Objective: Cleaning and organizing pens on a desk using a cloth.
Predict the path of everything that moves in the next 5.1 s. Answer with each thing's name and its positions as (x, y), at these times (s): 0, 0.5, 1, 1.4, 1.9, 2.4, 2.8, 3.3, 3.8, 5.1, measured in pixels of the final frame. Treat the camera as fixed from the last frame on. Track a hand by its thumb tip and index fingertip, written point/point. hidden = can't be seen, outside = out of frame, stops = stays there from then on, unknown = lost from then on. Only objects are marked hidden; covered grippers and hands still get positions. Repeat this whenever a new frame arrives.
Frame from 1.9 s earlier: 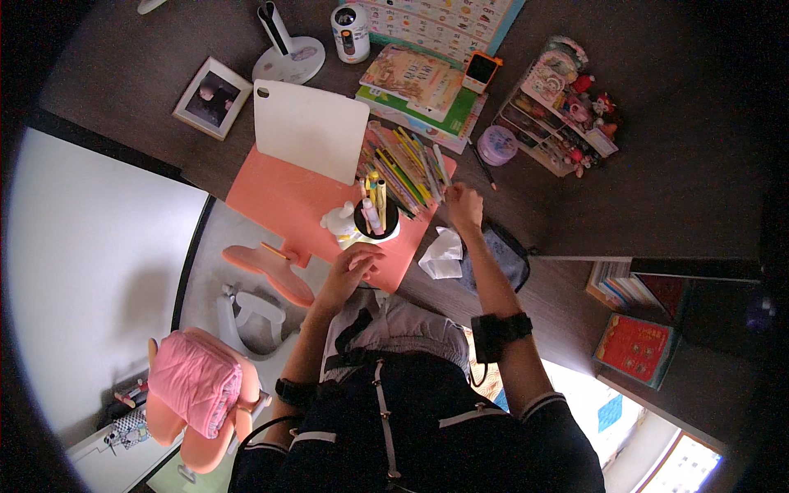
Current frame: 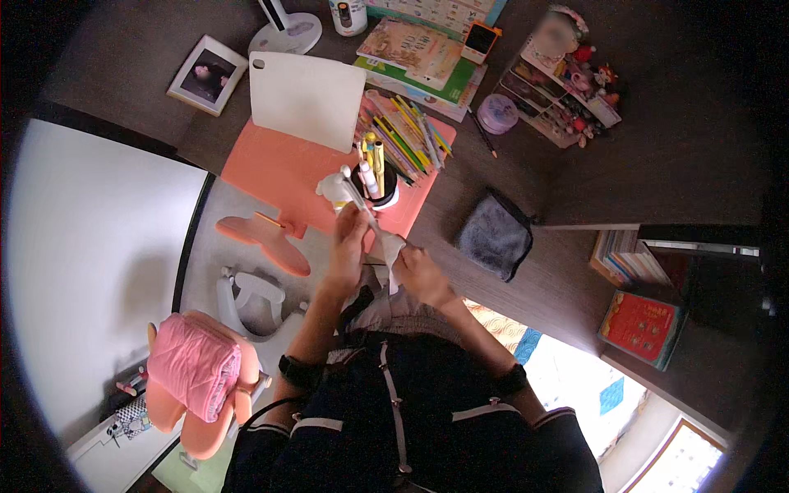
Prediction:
white cleaning cloth: (391, 250) (403, 244) (432, 227) (414, 226) (455, 218) (439, 227) (475, 214) (509, 198) (434, 211) (434, 211)
white pen: (361, 205) (374, 200) (380, 203) (420, 213) (427, 214) (451, 219) (429, 209) (440, 236) (428, 212) (387, 162)
left hand: (366, 214)/(371, 206) (381, 213)/(392, 210) (374, 212)/(386, 206) (404, 242)/(406, 244) (412, 238)/(415, 227) (413, 242)/(419, 229) (407, 234)/(413, 235) (421, 251)/(427, 258) (406, 233)/(415, 231) (357, 207)/(368, 215)
right hand: (396, 261)/(393, 252) (396, 237)/(381, 234) (443, 224)/(422, 214) (413, 223)/(406, 213) (467, 216)/(460, 208) (444, 218)/(439, 213) (482, 214)/(470, 208) (507, 203)/(500, 198) (453, 198)/(448, 180) (439, 147)/(448, 145)

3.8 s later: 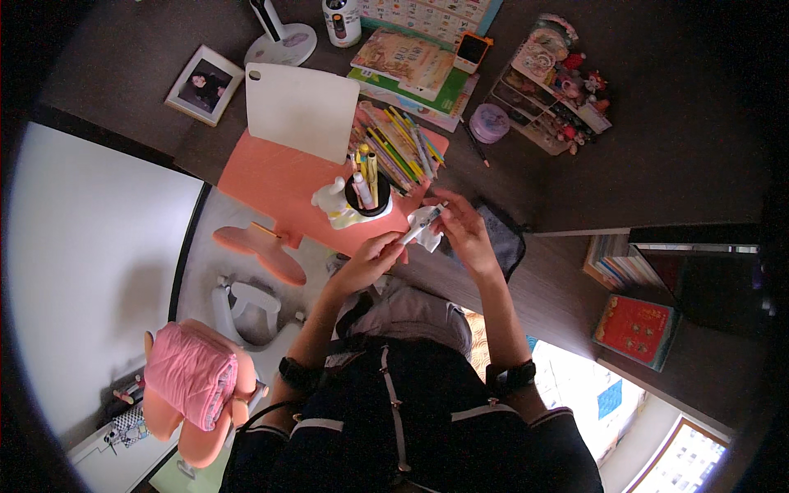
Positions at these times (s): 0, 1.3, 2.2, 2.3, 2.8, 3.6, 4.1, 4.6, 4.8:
white cleaning cloth: (425, 230) (425, 230) (425, 230) (425, 230) (425, 230) (423, 257) (417, 245) (411, 264) (412, 269)
white pen: (420, 226) (380, 178) stops
translucent grey pen: (422, 153) (422, 153) (429, 151) (431, 153) (406, 231) (411, 227) stops
left hand: (399, 246)/(408, 244) (351, 221)/(361, 229) (355, 222)/(364, 229) (357, 224)/(366, 229) (400, 227)/(406, 221) (399, 228)/(400, 216) (409, 233)/(405, 225) (405, 230)/(407, 220) (403, 228)/(405, 216)
right hand: (445, 212)/(440, 194) (431, 162)/(440, 159) (431, 175)/(440, 174) (435, 179)/(442, 177) (426, 252)/(429, 243) (444, 246)/(431, 247) (412, 255)/(416, 253) (408, 265)/(415, 264) (410, 268)/(408, 275)

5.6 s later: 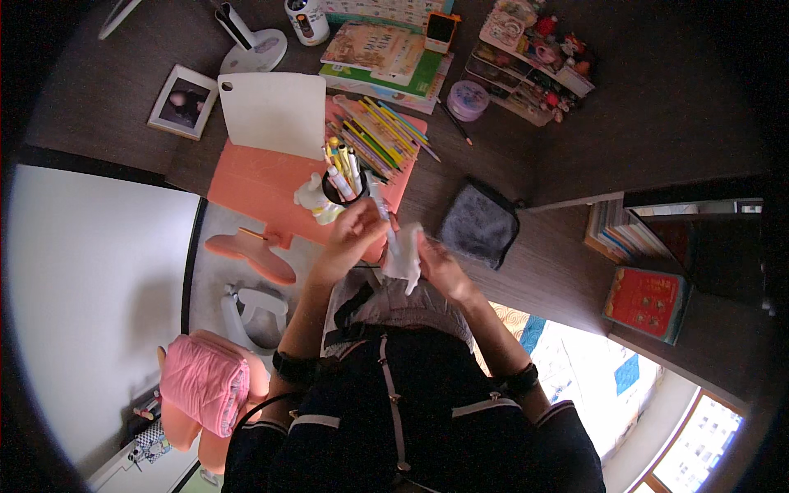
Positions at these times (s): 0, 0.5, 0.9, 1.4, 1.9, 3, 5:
white cleaning cloth: (404, 255) (409, 250) (423, 251) (429, 217) (435, 212) (479, 186) (427, 197)
translucent grey pen: (386, 223) (384, 220) (370, 220) (421, 216) (423, 218) (405, 218) (333, 188)
left hand: (382, 219)/(385, 207) (382, 219)/(384, 206) (364, 202)/(372, 199) (409, 230)/(407, 238) (415, 230)/(413, 239) (394, 229)/(394, 249) (346, 194)/(333, 190)
right hand: (415, 238)/(399, 249) (414, 241)/(402, 252) (431, 239)/(421, 252) (434, 208)/(423, 211) (432, 210)/(422, 216) (490, 179)/(474, 180) (347, 175)/(356, 162)

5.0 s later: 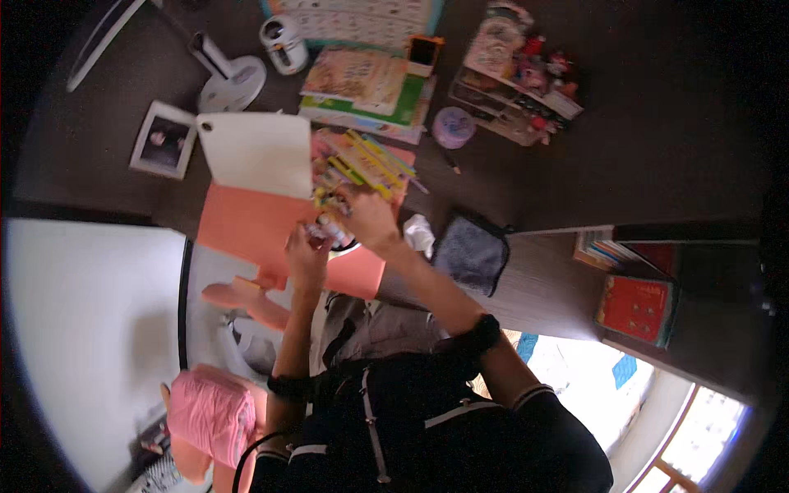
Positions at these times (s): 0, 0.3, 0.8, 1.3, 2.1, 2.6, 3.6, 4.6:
white cleaning cloth: (419, 234) (419, 234) (419, 234) (419, 234) (419, 234) (419, 234) (409, 251) (402, 303)
slim lilac pen: (413, 180) (413, 180) (413, 180) (411, 177) (407, 172) (374, 229) (356, 259) (322, 243)
left hand: (337, 232)/(324, 230) (332, 227)/(315, 230) (323, 226)/(306, 224) (297, 227)/(272, 212) (289, 245)/(272, 228) (363, 244)/(359, 228) (334, 234)/(351, 225) (318, 242)/(337, 237)
right hand: (337, 213)/(344, 198) (326, 206)/(336, 193) (323, 208)/(332, 192) (396, 185)/(396, 182) (420, 188)/(426, 173) (396, 251)/(392, 240) (420, 247)/(422, 233) (405, 293)/(406, 287)

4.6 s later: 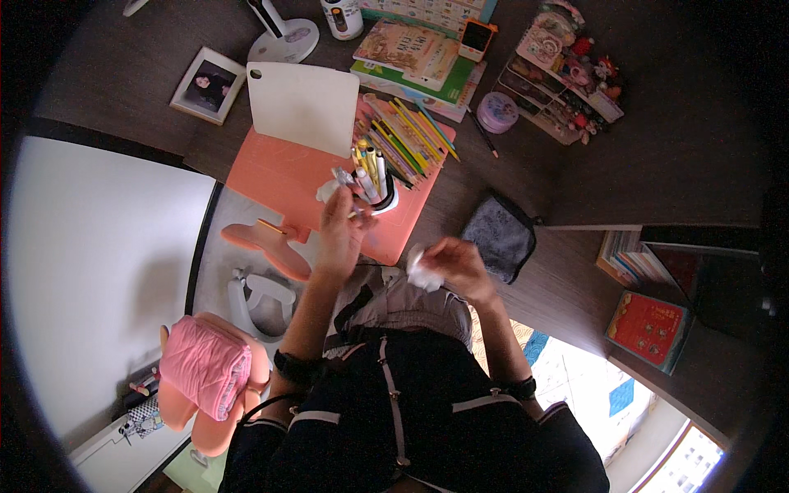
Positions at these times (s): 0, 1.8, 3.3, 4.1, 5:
white cleaning cloth: (423, 270) (433, 205) (452, 229) hidden (480, 183)
slim lilac pen: (354, 192) (429, 205) (353, 184) stops
light blue pen: (434, 124) (434, 124) (434, 124) (434, 124) (467, 135)
left hand: (350, 194)/(369, 193) (412, 241)/(409, 236) (347, 189)/(342, 181) (324, 205)/(303, 189) (338, 207)/(335, 189)
right hand: (427, 262)/(429, 257) (428, 219)/(436, 220) (455, 225)/(460, 227) (446, 145)/(453, 132) (466, 171)/(467, 174)

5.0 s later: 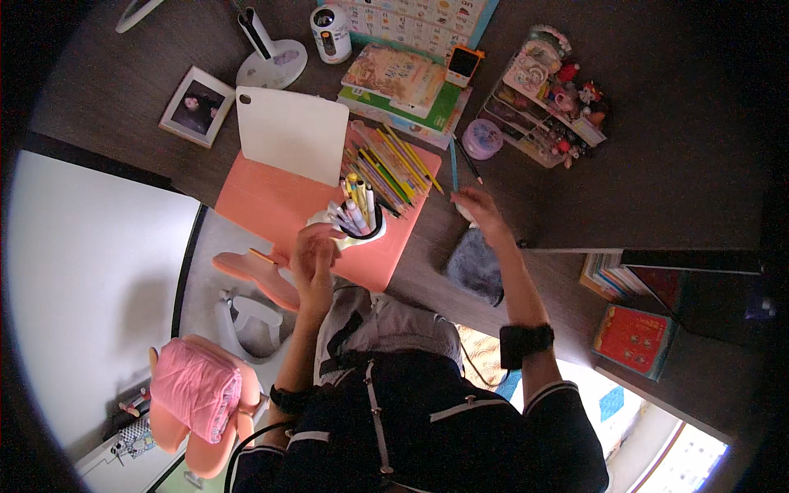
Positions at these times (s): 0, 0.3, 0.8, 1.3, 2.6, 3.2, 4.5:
white cleaning cloth: (465, 211) (445, 290) (437, 283) (413, 315) (420, 307) (430, 271) (470, 253)
light blue pen: (454, 166) (421, 234) (409, 272) (395, 268) (415, 290) (449, 250) (438, 273)
left hand: (330, 242)/(327, 224) (396, 237)/(398, 230) (403, 231)/(409, 234) (394, 234)/(393, 238) (417, 256)/(424, 247) (425, 292)/(421, 260) (418, 287)/(415, 285)
right hand: (452, 200)/(452, 202) (433, 281)/(432, 279) (453, 255)/(435, 259) (409, 298)/(412, 278) (411, 293)/(422, 271) (437, 265)/(461, 258) (482, 240)/(498, 248)

